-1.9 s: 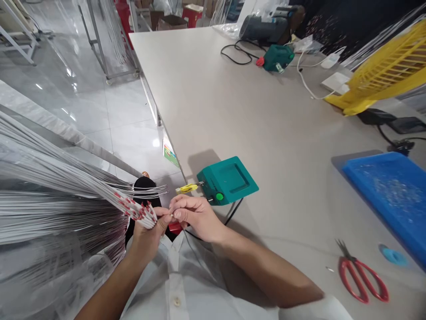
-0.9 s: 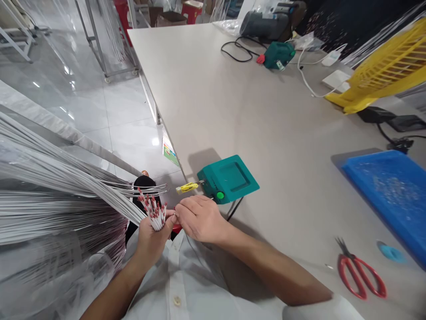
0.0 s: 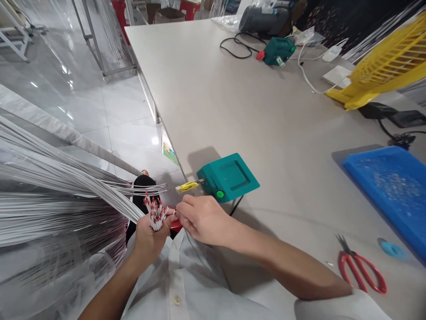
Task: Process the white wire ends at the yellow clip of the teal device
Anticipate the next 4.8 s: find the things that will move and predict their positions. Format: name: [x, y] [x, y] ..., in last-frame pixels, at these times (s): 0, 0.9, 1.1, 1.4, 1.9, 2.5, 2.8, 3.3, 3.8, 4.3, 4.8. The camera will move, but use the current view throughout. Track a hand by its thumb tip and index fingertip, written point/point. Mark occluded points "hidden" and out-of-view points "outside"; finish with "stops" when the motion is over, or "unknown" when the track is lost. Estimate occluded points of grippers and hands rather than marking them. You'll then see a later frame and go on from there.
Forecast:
bundle of white wires with red tips: [155, 216] [152, 213] [148, 203] [153, 196] [158, 194] [158, 197] [151, 201] [147, 204] [151, 202] [158, 210] [148, 207]
left hand: [173, 216]/[175, 215] [173, 212]/[173, 212] [170, 204]/[168, 192] [173, 198]/[172, 183] [178, 196]/[173, 183] [178, 199]/[172, 186] [172, 202]/[168, 196] [172, 212]/[171, 215] [171, 207]/[172, 204] [179, 211]/[179, 220] [169, 204]/[171, 200]
right hand: [181, 213]/[182, 218] [186, 211]/[187, 216] [193, 196]/[188, 188] [196, 183]/[195, 185] [195, 181]/[198, 184] [192, 194]/[189, 176] [185, 199]/[183, 177] [174, 214]/[171, 212] [180, 218]/[180, 219] [177, 200]/[179, 209] [176, 211]/[175, 219]

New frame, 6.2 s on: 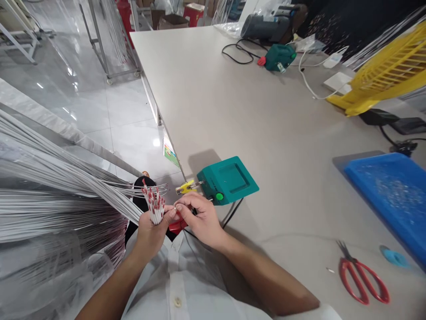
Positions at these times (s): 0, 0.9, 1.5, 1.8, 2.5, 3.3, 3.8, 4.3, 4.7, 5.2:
bundle of white wires with red tips: [155, 211] [156, 210] [153, 211] [152, 215] [145, 209] [153, 214] [158, 216] [153, 218] [151, 213] [152, 201]
left hand: [179, 211]/[178, 214] [175, 210]/[176, 211] [174, 213]/[177, 215] [174, 220]/[174, 224] [169, 214]/[170, 216] [172, 213]/[174, 219] [176, 216]/[177, 220] [173, 217]/[176, 219] [174, 212]/[174, 213] [170, 200]/[168, 188]
right hand: [180, 205]/[177, 210] [180, 205]/[178, 209] [185, 206]/[179, 200] [179, 218]/[176, 225] [172, 210]/[170, 216] [181, 214]/[179, 215] [178, 213]/[179, 216] [176, 214]/[181, 223] [178, 213]/[174, 209] [194, 189]/[186, 180]

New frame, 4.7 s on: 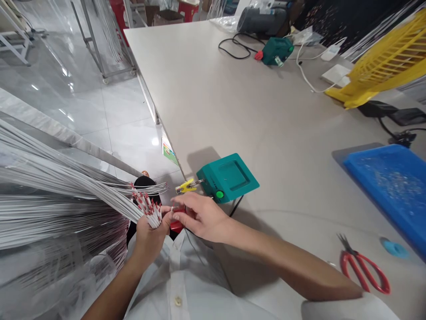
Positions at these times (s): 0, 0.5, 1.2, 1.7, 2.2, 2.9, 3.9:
bundle of white wires with red tips: [151, 214] [151, 201] [161, 196] [156, 200] [145, 205] [152, 205] [151, 202]
left hand: [174, 212]/[174, 213] [170, 200]/[167, 188] [180, 197]/[174, 185] [177, 200]/[170, 189] [169, 209]/[168, 208] [174, 208]/[175, 209] [172, 203]/[172, 199]
right hand: [178, 213]/[174, 209] [194, 188]/[185, 179] [193, 185]/[192, 183] [189, 198]/[185, 174] [176, 209]/[170, 205] [178, 207]/[171, 206] [179, 208]/[173, 207]

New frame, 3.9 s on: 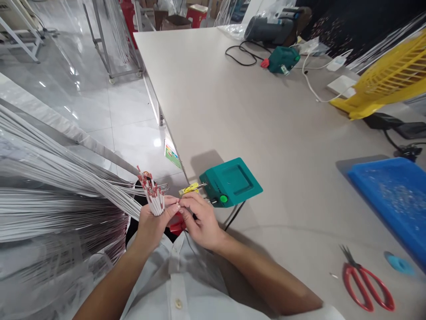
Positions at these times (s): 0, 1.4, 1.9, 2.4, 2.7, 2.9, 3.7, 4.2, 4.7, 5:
bundle of white wires with red tips: [154, 202] [154, 211] [145, 207] [150, 208] [153, 212] [153, 212] [155, 212] [156, 210] [147, 210] [153, 212]
left hand: [175, 204]/[175, 201] [177, 217]/[177, 222] [172, 210]/[172, 211] [175, 210]/[176, 212] [177, 210]/[178, 214] [176, 210]/[178, 213] [178, 212]/[180, 217] [177, 212]/[176, 213] [171, 212]/[172, 213] [176, 214]/[175, 216]
right hand: [182, 209]/[176, 209] [184, 216]/[181, 222] [176, 207]/[172, 209] [178, 204]/[175, 208] [181, 204]/[178, 210] [181, 203]/[178, 210] [182, 213]/[179, 209] [188, 208]/[179, 202] [185, 205]/[182, 209] [181, 211]/[176, 207]

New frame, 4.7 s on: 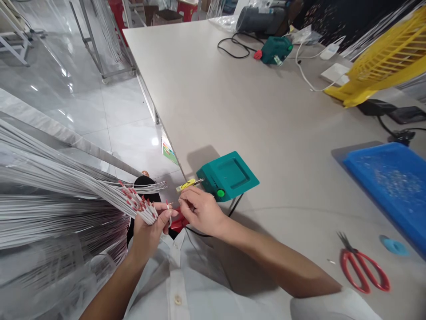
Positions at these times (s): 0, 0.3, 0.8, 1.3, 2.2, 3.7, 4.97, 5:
bundle of white wires with red tips: [144, 210] [151, 211] [148, 209] [155, 196] [158, 201] [161, 207] [165, 212] [164, 210]
left hand: [169, 210]/[170, 211] [174, 212]/[173, 214] [170, 206]/[167, 194] [175, 196]/[171, 182] [177, 200]/[174, 189] [182, 211]/[178, 218] [177, 213]/[175, 227] [177, 212]/[176, 226]
right hand: [182, 202]/[180, 207] [178, 209]/[174, 205] [194, 196]/[192, 192] [196, 183]/[194, 188] [193, 195]/[184, 173] [171, 207]/[168, 209] [181, 211]/[180, 217] [181, 212]/[180, 216]

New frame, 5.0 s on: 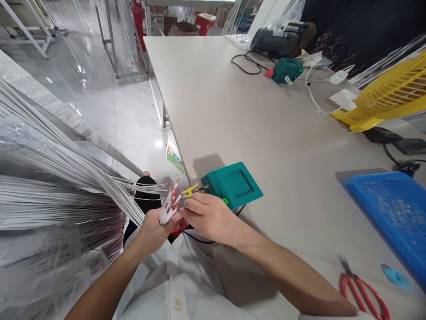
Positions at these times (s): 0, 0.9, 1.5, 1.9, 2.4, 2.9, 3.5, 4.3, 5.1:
bundle of white wires with red tips: [168, 211] [151, 212] [147, 208] [145, 206] [144, 205] [143, 204] [155, 212] [156, 203] [167, 199]
left hand: [181, 214]/[178, 227] [176, 219]/[175, 224] [173, 218]/[170, 220] [172, 214]/[171, 217] [171, 209]/[173, 210] [170, 207]/[172, 206] [177, 214]/[179, 217] [178, 206]/[176, 200] [186, 202]/[179, 188]
right hand: [186, 214]/[183, 218] [180, 218]/[179, 222] [179, 209]/[172, 217] [183, 204]/[174, 203] [177, 205]/[175, 204] [181, 208]/[178, 200] [188, 213]/[189, 216] [198, 197]/[195, 187] [202, 187]/[202, 192]

